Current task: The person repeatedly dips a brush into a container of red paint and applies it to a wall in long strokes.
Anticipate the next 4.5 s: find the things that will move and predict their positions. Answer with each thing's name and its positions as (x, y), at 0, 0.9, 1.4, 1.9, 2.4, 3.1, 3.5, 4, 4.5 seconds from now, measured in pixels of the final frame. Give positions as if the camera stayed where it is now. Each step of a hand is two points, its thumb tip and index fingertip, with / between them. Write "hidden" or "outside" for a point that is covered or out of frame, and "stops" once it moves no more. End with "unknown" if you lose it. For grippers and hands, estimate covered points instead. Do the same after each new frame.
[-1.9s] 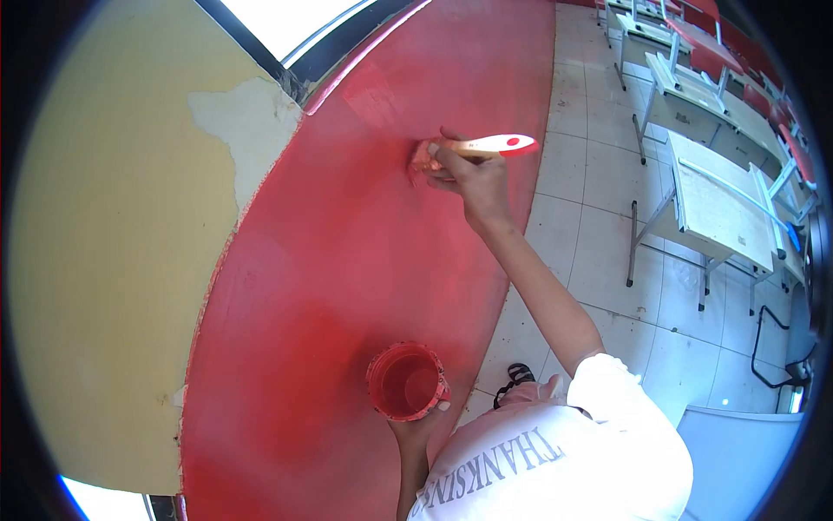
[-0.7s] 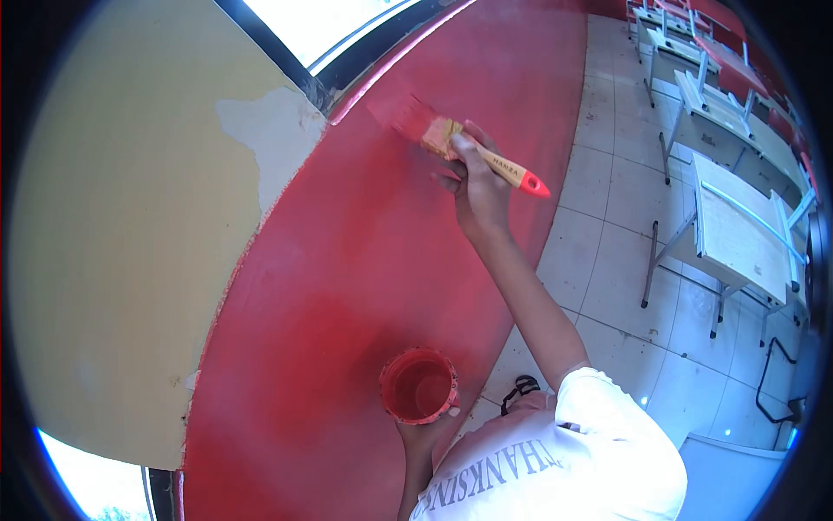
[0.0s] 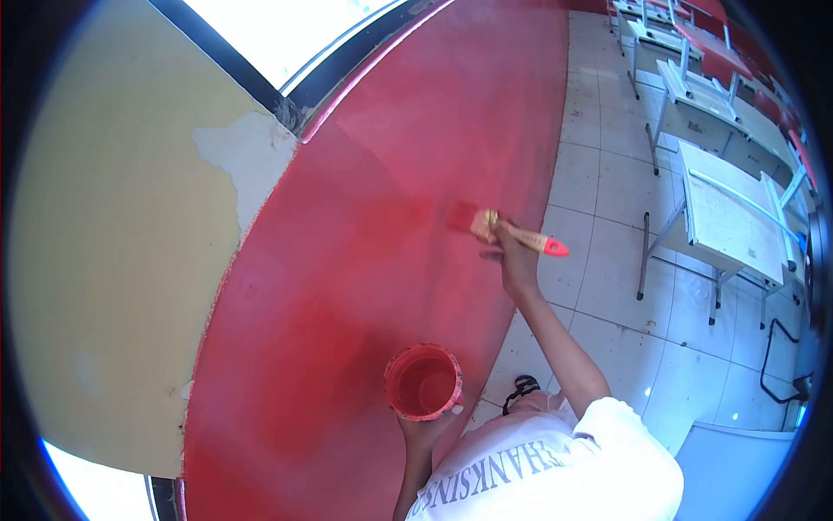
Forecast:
wooden paintbrush with red tip: (504, 231) (483, 216) (508, 255) (424, 113) (416, 126) (412, 128) (415, 128) (417, 149) (418, 139)
red paint container: (423, 383) (417, 384) (412, 384) stops
right hand: (496, 225)/(498, 212) (474, 208)/(477, 197) (500, 247)/(503, 238) (424, 106)/(427, 87) (410, 118)/(419, 99) (408, 124)/(418, 104) (410, 125)/(420, 105) (404, 137)/(416, 118) (408, 132)/(419, 112)

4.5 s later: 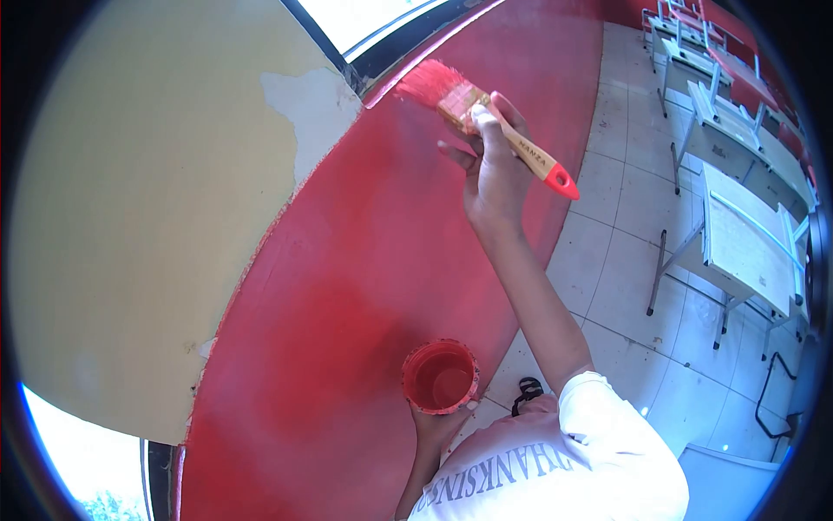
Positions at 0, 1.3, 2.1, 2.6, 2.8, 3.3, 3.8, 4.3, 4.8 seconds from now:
wooden paintbrush with red tip: (488, 124) (489, 129) (497, 104) (521, 232) (532, 264) (509, 104) (502, 190) (521, 262) (554, 281)
red paint container: (440, 376) (445, 376) (453, 375) (452, 378) (451, 380) (449, 376) (449, 385) (444, 392) (454, 387)
left hand: (480, 405)/(432, 358) (483, 402)/(435, 357) (489, 404)/(442, 358) (486, 404)/(442, 361) (488, 406)/(444, 363) (487, 403)/(442, 357) (485, 412)/(440, 369) (489, 404)/(447, 365) (501, 399)/(458, 361)
right hand: (482, 115)/(490, 98) (482, 114)/(490, 101) (494, 97)/(499, 85) (518, 227)/(520, 217) (530, 257)/(532, 248) (509, 96)/(512, 80) (495, 182)/(502, 172) (517, 255)/(520, 247) (551, 278)/(553, 271)

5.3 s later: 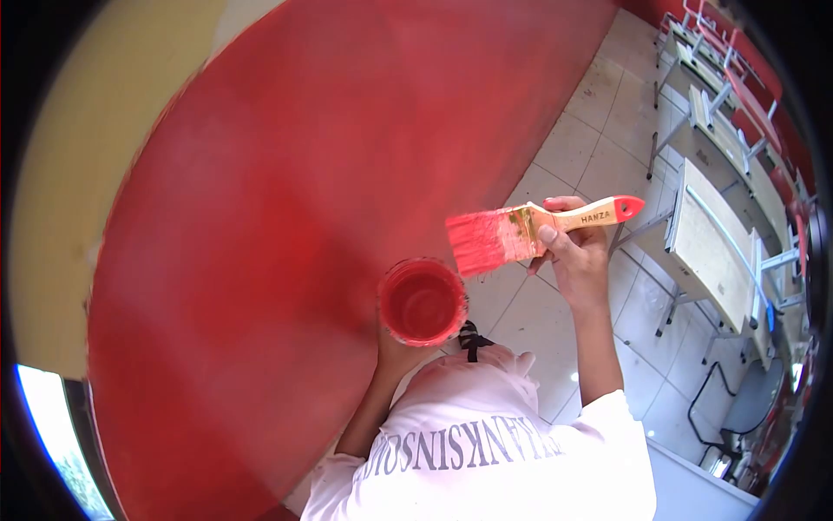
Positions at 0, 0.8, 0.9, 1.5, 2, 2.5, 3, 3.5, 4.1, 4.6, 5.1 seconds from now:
wooden paintbrush with red tip: (543, 227) (326, 447) (324, 455) (379, 402) (465, 251) (438, 54) (404, 49) (427, 108) (465, 123) (414, 52) (431, 32)
red paint container: (422, 302) (368, 425) (363, 433) (360, 417) (355, 311) (346, 286) (339, 293) (341, 304) (345, 312) stops
left hand: (457, 334)/(419, 279) (394, 447)/(350, 400) (389, 453)/(347, 410) (390, 440)/(342, 390) (398, 350)/(363, 300) (394, 315)/(352, 270) (390, 320)/(339, 273) (387, 333)/(339, 283) (387, 342)/(344, 293) stops
right hand: (540, 231)/(541, 207) (327, 455)/(325, 449) (324, 462)/(322, 456) (374, 404)/(382, 374) (485, 259)/(476, 226) (459, 65)/(466, 41) (413, 53)/(426, 33) (427, 112)/(437, 93) (471, 129)/(481, 108) (419, 54)/(430, 36) (441, 41)/(453, 21)

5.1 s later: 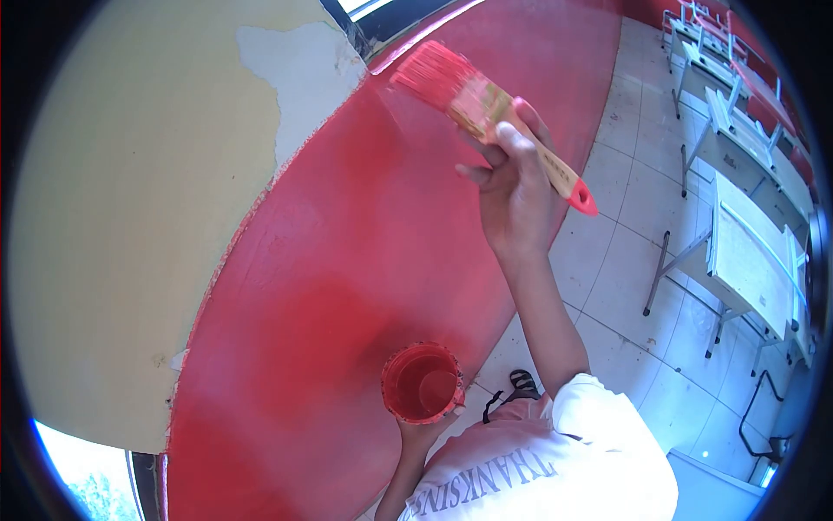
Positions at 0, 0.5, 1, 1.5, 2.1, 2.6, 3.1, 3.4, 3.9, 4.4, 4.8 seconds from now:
wooden paintbrush with red tip: (495, 121) (506, 250) (540, 226) (500, 150) (523, 270) (515, 113) (505, 234) (516, 278) (534, 126) (506, 236) (538, 285)
red paint container: (422, 383) (428, 380) (434, 380) (422, 384) (430, 380) (427, 384) (420, 385) (425, 386) (429, 395) (422, 393) (436, 395)
left hand: (463, 408)/(417, 365) (468, 408)/(422, 365) (476, 410)/(431, 364) (467, 409)/(420, 366) (473, 409)/(434, 363) (470, 411)/(431, 369) (460, 412)/(420, 369) (465, 414)/(428, 370) (469, 422)/(429, 378) (460, 420)/(423, 377) (476, 424)/(437, 378)
right hand: (508, 134)/(511, 105) (505, 254)/(509, 237) (543, 232)/(550, 208) (504, 154)/(507, 130) (526, 269)/(528, 256) (530, 122)/(528, 92) (506, 235)/(507, 217) (518, 278)/(521, 263) (544, 137)/(545, 106) (505, 235)/(506, 219) (535, 279)/(536, 266)

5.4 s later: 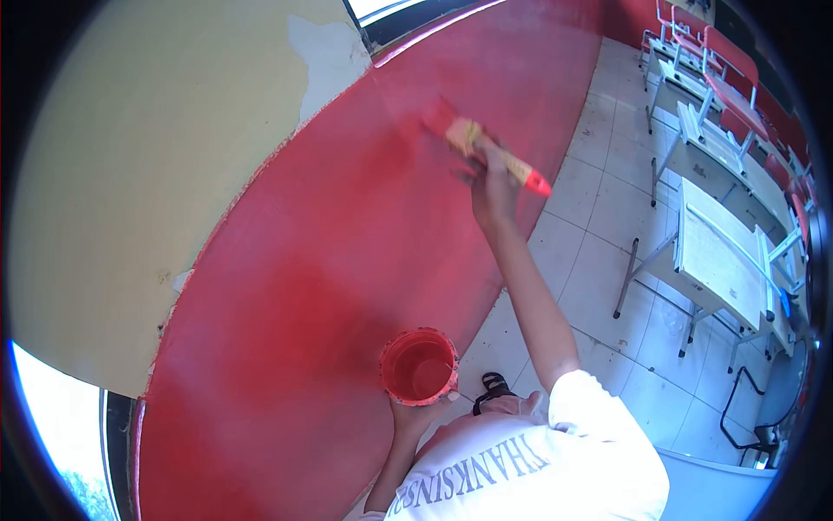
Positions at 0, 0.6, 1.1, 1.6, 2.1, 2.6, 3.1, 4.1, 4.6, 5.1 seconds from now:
wooden paintbrush with red tip: (483, 146) (519, 287) (468, 399) (389, 503) (361, 514) (348, 508) (410, 420) (441, 157) (419, 151) (415, 151)
red paint container: (418, 366) (420, 366) (413, 429) (404, 477) (384, 498) (382, 485) (379, 453) (365, 393) (367, 398) (368, 400)
left hand: (459, 394)/(415, 351) (453, 391)/(424, 357) (448, 450)/(396, 409) (428, 494)/(380, 454) (405, 509)/(364, 480) (409, 502)/(362, 465) (413, 467)/(363, 432) (400, 399)/(359, 376) (404, 404)/(356, 381) (412, 407)/(362, 384)
right hand: (482, 145)/(484, 131) (517, 284)/(521, 273) (478, 402)/(476, 378) (387, 511)/(382, 504) (362, 520)/(351, 515) (349, 515)/(338, 508) (415, 418)/(413, 401) (453, 164)/(464, 137) (432, 157)/(446, 135) (423, 154)/(437, 132)

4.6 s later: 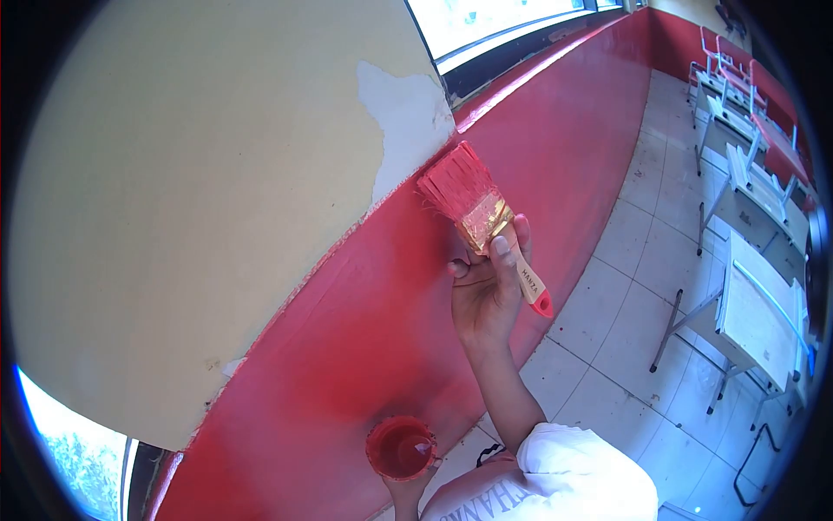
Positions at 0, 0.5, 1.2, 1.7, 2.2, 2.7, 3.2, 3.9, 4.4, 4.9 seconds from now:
wooden paintbrush with red tip: (489, 231) (485, 230) (496, 245) (509, 290) (519, 333) (553, 262) (508, 226) (528, 341) (548, 208) (523, 231)
red paint container: (401, 448) (402, 451) (413, 456) (417, 459) (427, 459) (426, 456) (423, 457) (433, 455) stops
left hand: (436, 457)/(392, 431) (444, 462)/(398, 435) (447, 464)/(419, 442) (460, 474)/(416, 442) (462, 472)/(423, 437) (463, 476)/(420, 440) (461, 474)/(418, 439) (472, 474)/(433, 438) (465, 472)/(426, 438) (467, 471)/(425, 437)
right hand: (504, 243)/(518, 213) (495, 237)/(509, 208) (496, 250)/(513, 223) (505, 292)/(517, 271) (510, 323)/(520, 307) (556, 268)/(567, 239) (510, 226)/(522, 199) (522, 335)/(531, 320) (559, 211)/(562, 184) (524, 230)/(532, 206)

